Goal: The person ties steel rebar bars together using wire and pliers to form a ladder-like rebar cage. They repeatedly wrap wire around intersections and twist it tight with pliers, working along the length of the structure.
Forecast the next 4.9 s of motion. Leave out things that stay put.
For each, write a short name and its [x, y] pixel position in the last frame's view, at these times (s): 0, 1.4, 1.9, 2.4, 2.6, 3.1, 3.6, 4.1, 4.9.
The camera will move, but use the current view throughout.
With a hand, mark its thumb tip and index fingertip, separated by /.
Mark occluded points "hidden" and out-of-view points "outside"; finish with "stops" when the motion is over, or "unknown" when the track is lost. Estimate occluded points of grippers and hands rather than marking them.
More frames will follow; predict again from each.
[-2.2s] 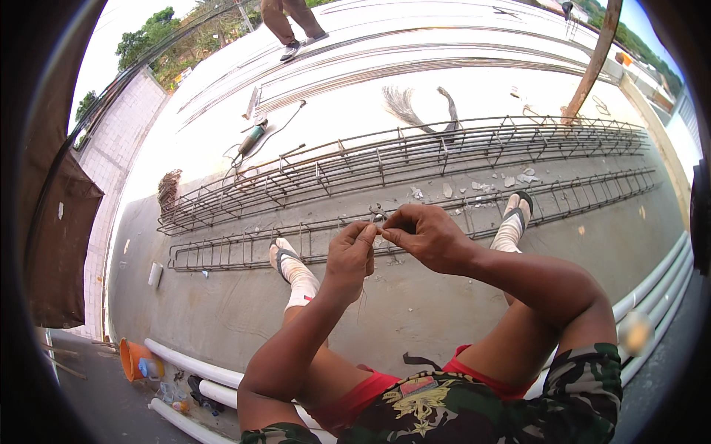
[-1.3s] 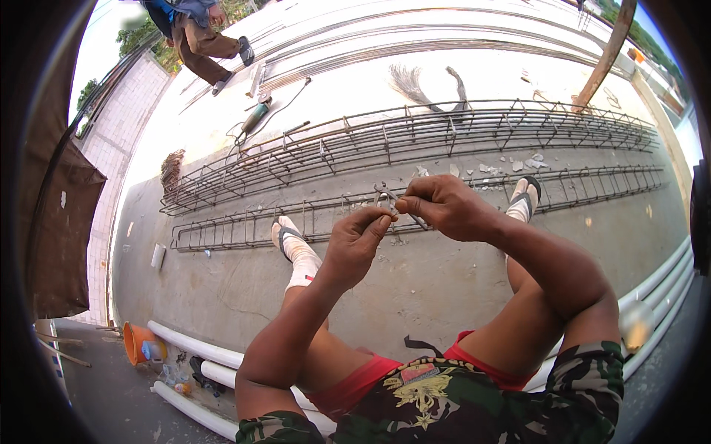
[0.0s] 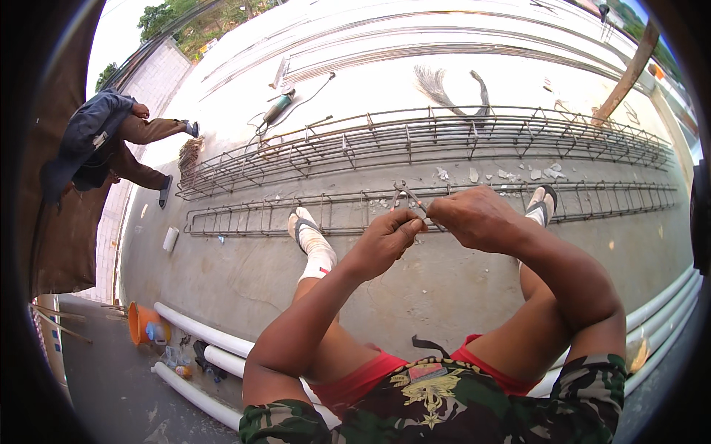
short piece of thin tie wire: [427, 219] [439, 252] [406, 220] [500, 225] [495, 216] [422, 162] [419, 179] [414, 202] [425, 218]
long cement-stained wooden plank: [630, 73] [630, 73] [648, 268] [654, 268] [669, 260] [635, 238] [616, 218] [620, 273] [620, 273]
left hand: [419, 223]/[424, 234] [416, 238]/[414, 234] [401, 226]/[399, 229] [476, 226]/[496, 224] [469, 220]/[488, 216] [409, 168]/[420, 165] [408, 183]/[415, 183] [406, 202]/[410, 204] [389, 230]/[389, 233]
right hand: [441, 219]/[440, 215] [464, 248]/[467, 245] [566, 172]/[561, 134] [587, 193]/[599, 164] [654, 234]/[663, 208] [632, 311]/[642, 300] [618, 321]/[623, 311] [548, 218]/[555, 187] [473, 203]/[469, 202]

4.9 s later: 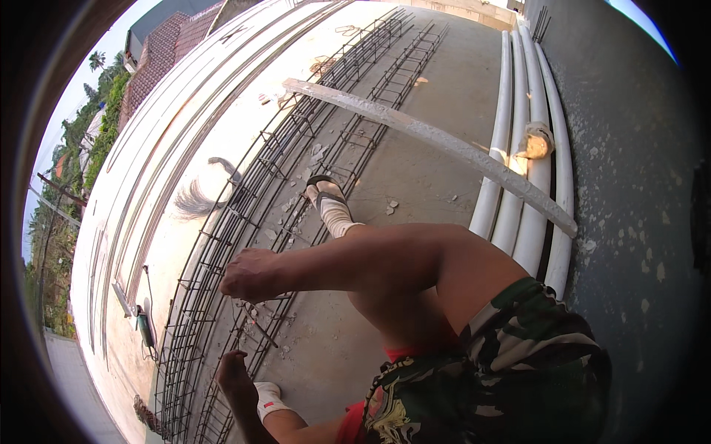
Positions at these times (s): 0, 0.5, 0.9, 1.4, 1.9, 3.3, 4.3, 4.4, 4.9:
short piece of thin tie wire: [238, 331] [244, 320] [230, 335] [237, 329] [222, 319] [227, 332] [247, 282] hidden hidden
left hand: [236, 357]/[240, 358] [246, 332]/[248, 328] [226, 341]/[224, 335] [232, 348]/[237, 344] [227, 342]/[233, 341] [224, 337]/[224, 332] [252, 300]/[254, 298] [231, 285]/[232, 279] [222, 290]/[223, 284]
right hand: [244, 291]/[243, 291] [260, 306]/[260, 302] [256, 333]/[256, 331] [238, 305]/[237, 299] [230, 286]/[243, 284] [286, 258]/[252, 230] [258, 182]/[263, 178] [275, 206]/[279, 201] [303, 256]/[305, 249]

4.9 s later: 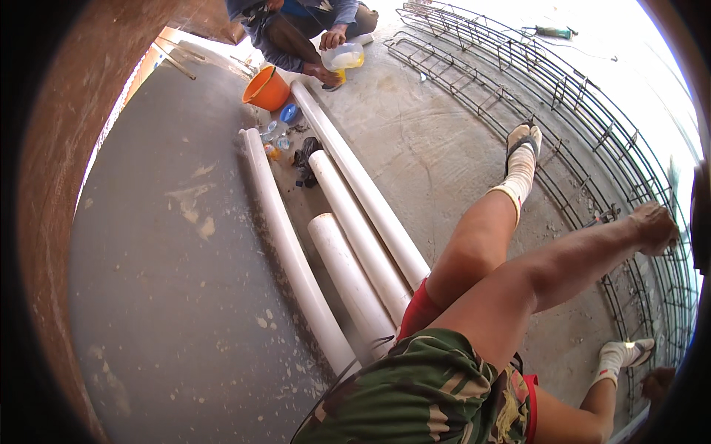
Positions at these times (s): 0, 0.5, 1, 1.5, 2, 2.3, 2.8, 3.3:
short piece of thin tie wire: hidden hidden [652, 242] [643, 255] [624, 184] [576, 197] [541, 244] [497, 226]
left hand: [659, 249]/[661, 249] [646, 243]/[649, 252] [648, 245]/[642, 239] [645, 248]/[632, 238] [623, 182]/[605, 184] [576, 191]/[559, 197] [526, 237]/[517, 242] [487, 234]/[483, 230]
right hand: [629, 332]/[630, 335] [625, 347]/[628, 351] unknown

